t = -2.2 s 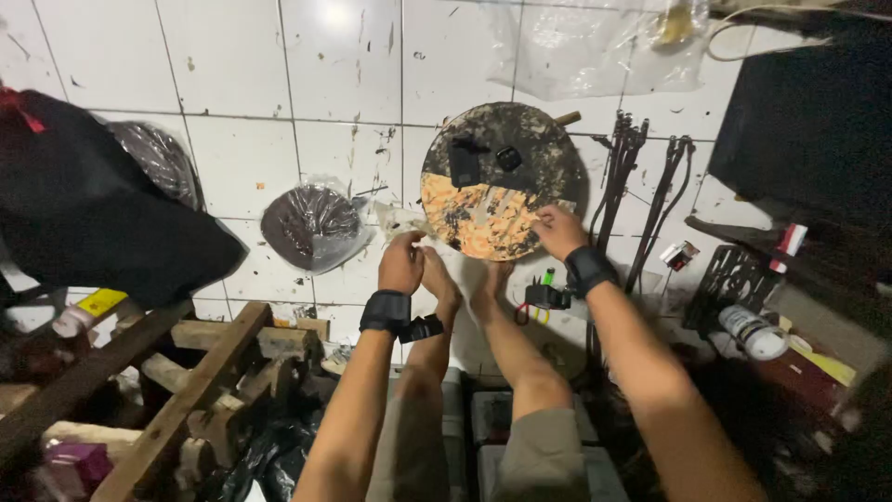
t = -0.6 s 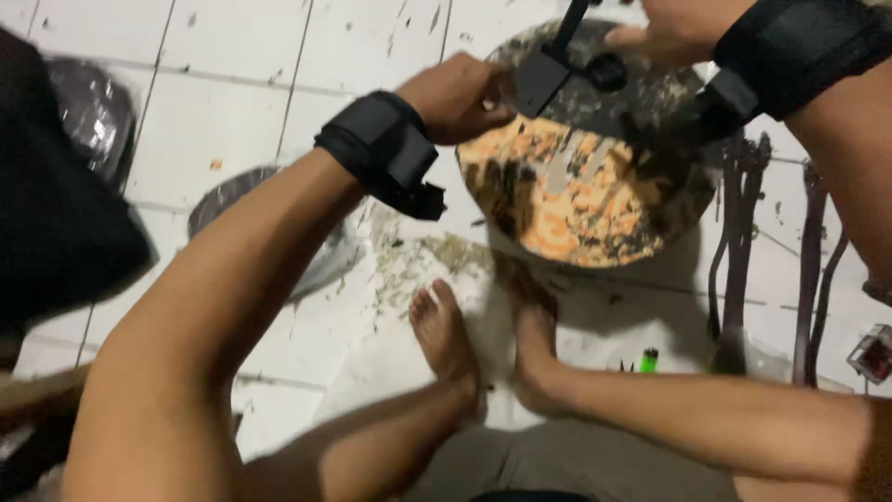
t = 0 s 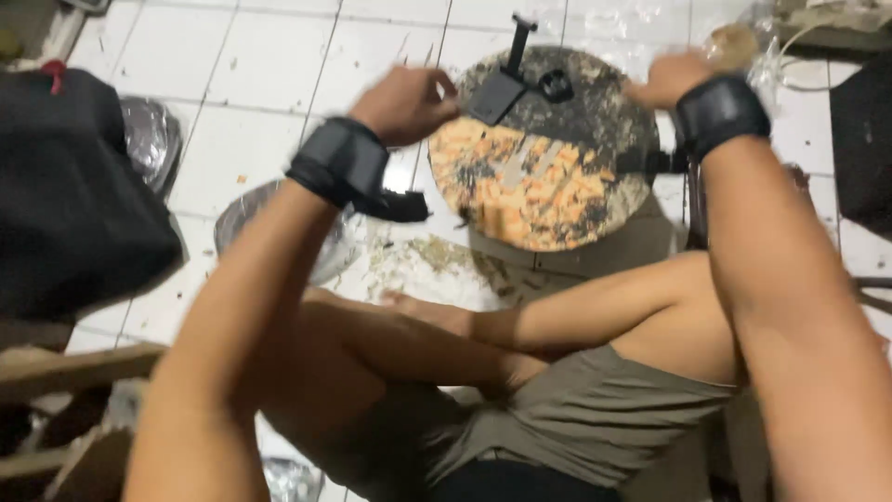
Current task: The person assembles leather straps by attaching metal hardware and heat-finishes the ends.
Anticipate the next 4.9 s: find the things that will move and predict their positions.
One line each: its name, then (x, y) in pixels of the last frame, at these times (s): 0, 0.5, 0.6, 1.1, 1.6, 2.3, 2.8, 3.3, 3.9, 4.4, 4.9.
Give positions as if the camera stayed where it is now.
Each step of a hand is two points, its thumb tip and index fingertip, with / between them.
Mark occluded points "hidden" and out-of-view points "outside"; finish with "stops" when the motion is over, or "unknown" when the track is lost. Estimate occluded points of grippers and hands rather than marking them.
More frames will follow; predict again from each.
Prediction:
round orange and black worktable: (544, 148) (536, 153) (541, 147) (544, 141) (557, 119) stops
clear plastic bag: (314, 248) (314, 248) (314, 248) (314, 248) (314, 248) (314, 248) (314, 248) (248, 234) (237, 232) (238, 231) (242, 237)
left hand: (459, 103)/(449, 95) (480, 117)/(446, 81) (483, 107)/(450, 68) (512, 119)/(503, 107) (508, 112)/(509, 123) (512, 122)/(519, 127) (265, 218)/(269, 229) (262, 245)/(264, 253) (222, 235)/(222, 240) (218, 242)/(217, 251) (232, 239)/(233, 251)
right hand: (623, 94)/(657, 88) (632, 106)/(647, 101) (634, 112)/(648, 108) (607, 96)/(625, 80) (590, 125)/(587, 133) (625, 135)/(621, 135) (380, 98)/(377, 108) (238, 205)/(239, 217) (223, 233)/(243, 216) (223, 234)/(246, 216) (240, 229)/(249, 220)

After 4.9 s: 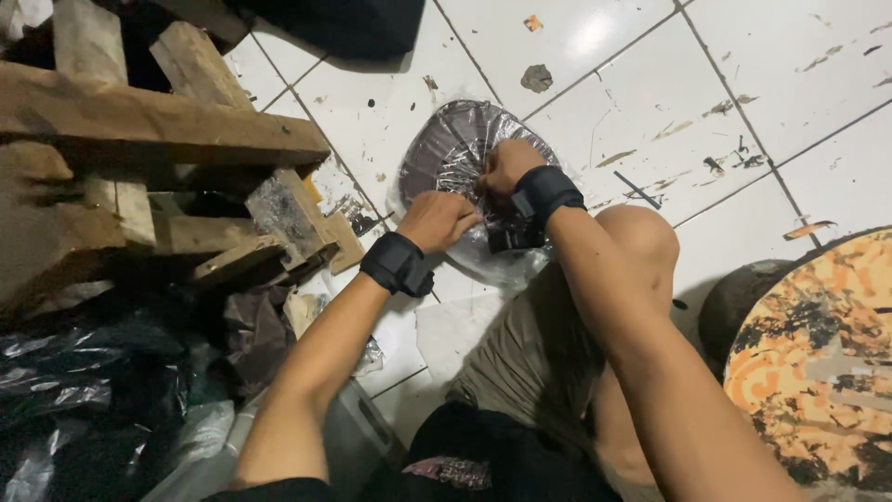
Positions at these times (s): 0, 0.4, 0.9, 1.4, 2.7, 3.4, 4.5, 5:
clear plastic bag: (474, 188) (476, 190) (482, 193) (476, 190) (496, 217) (471, 201) (479, 206) (468, 203)
left hand: (479, 218)/(466, 220) (469, 204)/(457, 215) (474, 215)/(473, 221) (464, 209)/(453, 219) (445, 287)/(467, 257) (460, 282)/(483, 274) (361, 283)/(363, 275) (404, 257)/(399, 243)
right hand: (482, 184)/(494, 177) (485, 201)/(478, 177) (488, 214)/(486, 207) (477, 224)/(482, 217) (656, 128)/(646, 125) (492, 181)/(481, 174) (492, 196)/(502, 209) (523, 208)/(516, 200)

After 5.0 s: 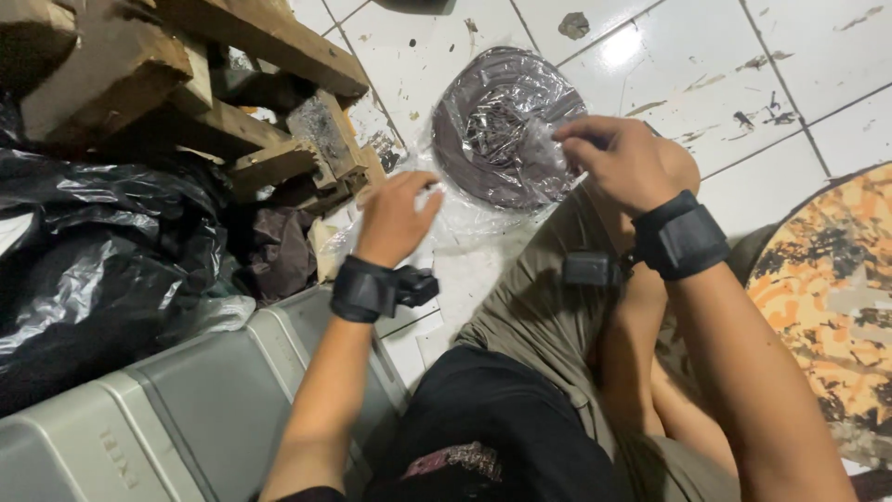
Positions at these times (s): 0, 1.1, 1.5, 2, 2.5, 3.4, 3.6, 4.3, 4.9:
clear plastic bag: (499, 151) (507, 148) (511, 146) (541, 144) (491, 121) (491, 121) (491, 121) (510, 105) (510, 98)
small piece of clear tape: hidden hidden hidden (497, 107) (668, 201) (879, 451) (846, 434) hidden hidden
left hand: (441, 193)/(435, 179) (395, 99)/(383, 110) (387, 92)/(368, 112) (483, 103)/(484, 87) (666, 204)/(666, 164) (807, 297)/(807, 284) (760, 273)/(761, 261) (410, 225)/(416, 206) (444, 172)/(445, 132)
right hand: (570, 143)/(562, 135) (445, 224)/(455, 221) (474, 259)/(490, 258) (541, 179)/(550, 168) (670, 223)/(664, 214) (887, 455)/(888, 430) outside/(882, 462) (449, 196)/(453, 160) (499, 151)/(513, 161)

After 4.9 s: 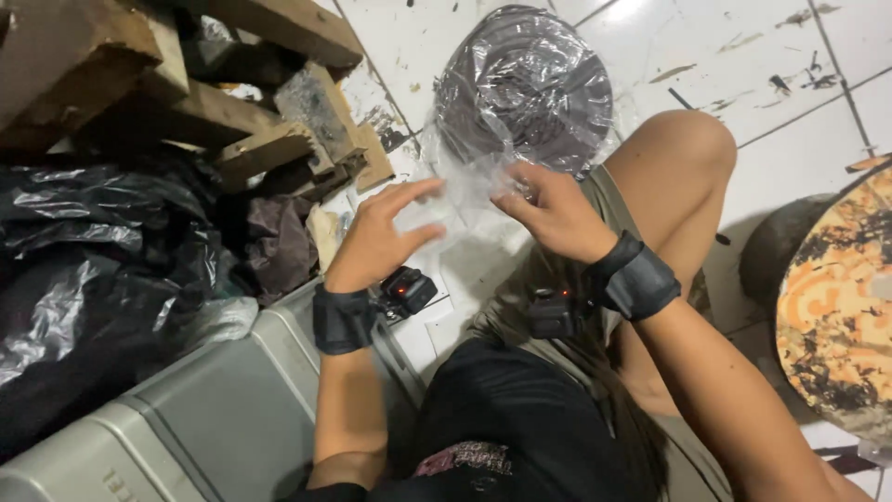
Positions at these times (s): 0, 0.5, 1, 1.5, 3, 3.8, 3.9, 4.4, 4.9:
clear plastic bag: (510, 125) (501, 124) (497, 149) (508, 135) (473, 185) hidden hidden hidden (345, 43)
coil of brown leather straps with metal clasps: (525, 95) (525, 95) (525, 95) (525, 95) (480, 170) (513, 190) (521, 195) (548, 211) (521, 169)
left hand: (441, 229)/(439, 185) (419, 158)/(420, 160) (407, 148)/(400, 149) (457, 230)/(463, 234) (436, 186)/(437, 180) (460, 236)/(455, 215) (478, 208)/(441, 166) (478, 210)/(497, 164) (336, 120)/(329, 108)
right hand: (499, 195)/(516, 201) (463, 236)/(437, 217) (499, 296)/(518, 284) (493, 196)/(504, 187) (514, 95)/(520, 108) unknown

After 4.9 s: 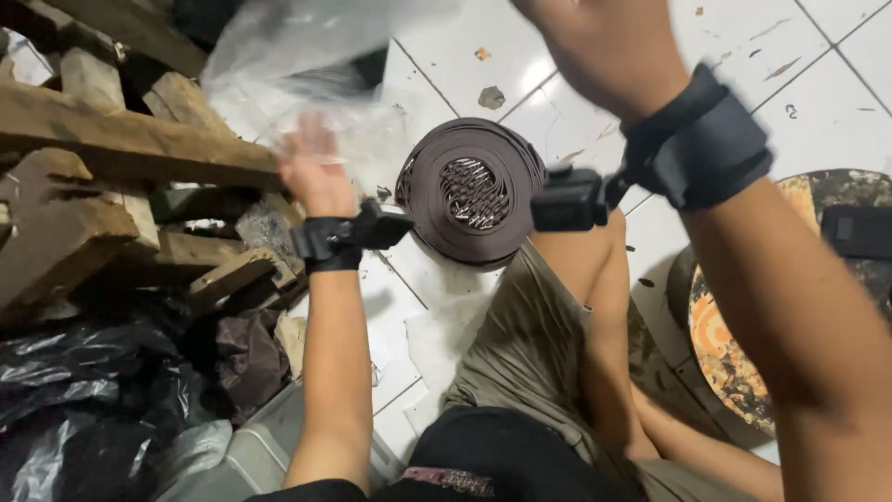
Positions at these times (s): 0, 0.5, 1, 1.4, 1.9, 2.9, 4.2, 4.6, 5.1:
clear plastic bag: (307, 63) outside stops
coil of brown leather straps with metal clasps: (474, 191) (453, 171) (455, 179) (452, 181) (459, 176) (476, 168) (466, 174) (474, 169) (481, 167)
single brown leather strap with clasp: hidden hidden hidden (395, 170) (378, 125) (384, 120) (367, 96) (362, 90) (372, 59)
left hand: (294, 135)/(287, 124) (409, 195)/(394, 190) (403, 193)/(396, 195) (401, 194)/(391, 193) (365, 165)/(371, 172) (330, 190)/(325, 186) (379, 186)/(391, 192) (389, 175)/(383, 166) (460, 178)/(485, 156)

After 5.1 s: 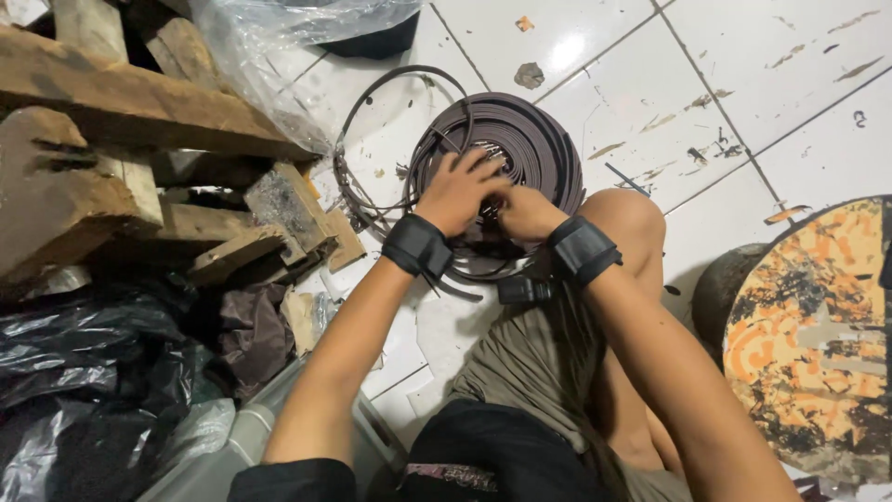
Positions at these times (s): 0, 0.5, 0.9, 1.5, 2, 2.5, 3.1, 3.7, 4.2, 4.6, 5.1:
left hand: (474, 194)/(503, 173) (479, 235)/(489, 213) (490, 210)/(473, 209) (482, 221)/(468, 212) (483, 225)/(469, 215) (483, 225)/(469, 216) (483, 224)/(470, 215) (476, 227)/(462, 219) stops
right hand: (502, 212)/(495, 207) (529, 173)/(518, 165) (535, 177)/(533, 170) (548, 179)/(528, 166) (556, 184)/(532, 166) (550, 189)/(531, 166) (545, 184)/(525, 166) (541, 216)/(542, 189) (547, 199)/(528, 181) (552, 203)/(531, 180) (539, 181)/(540, 152)

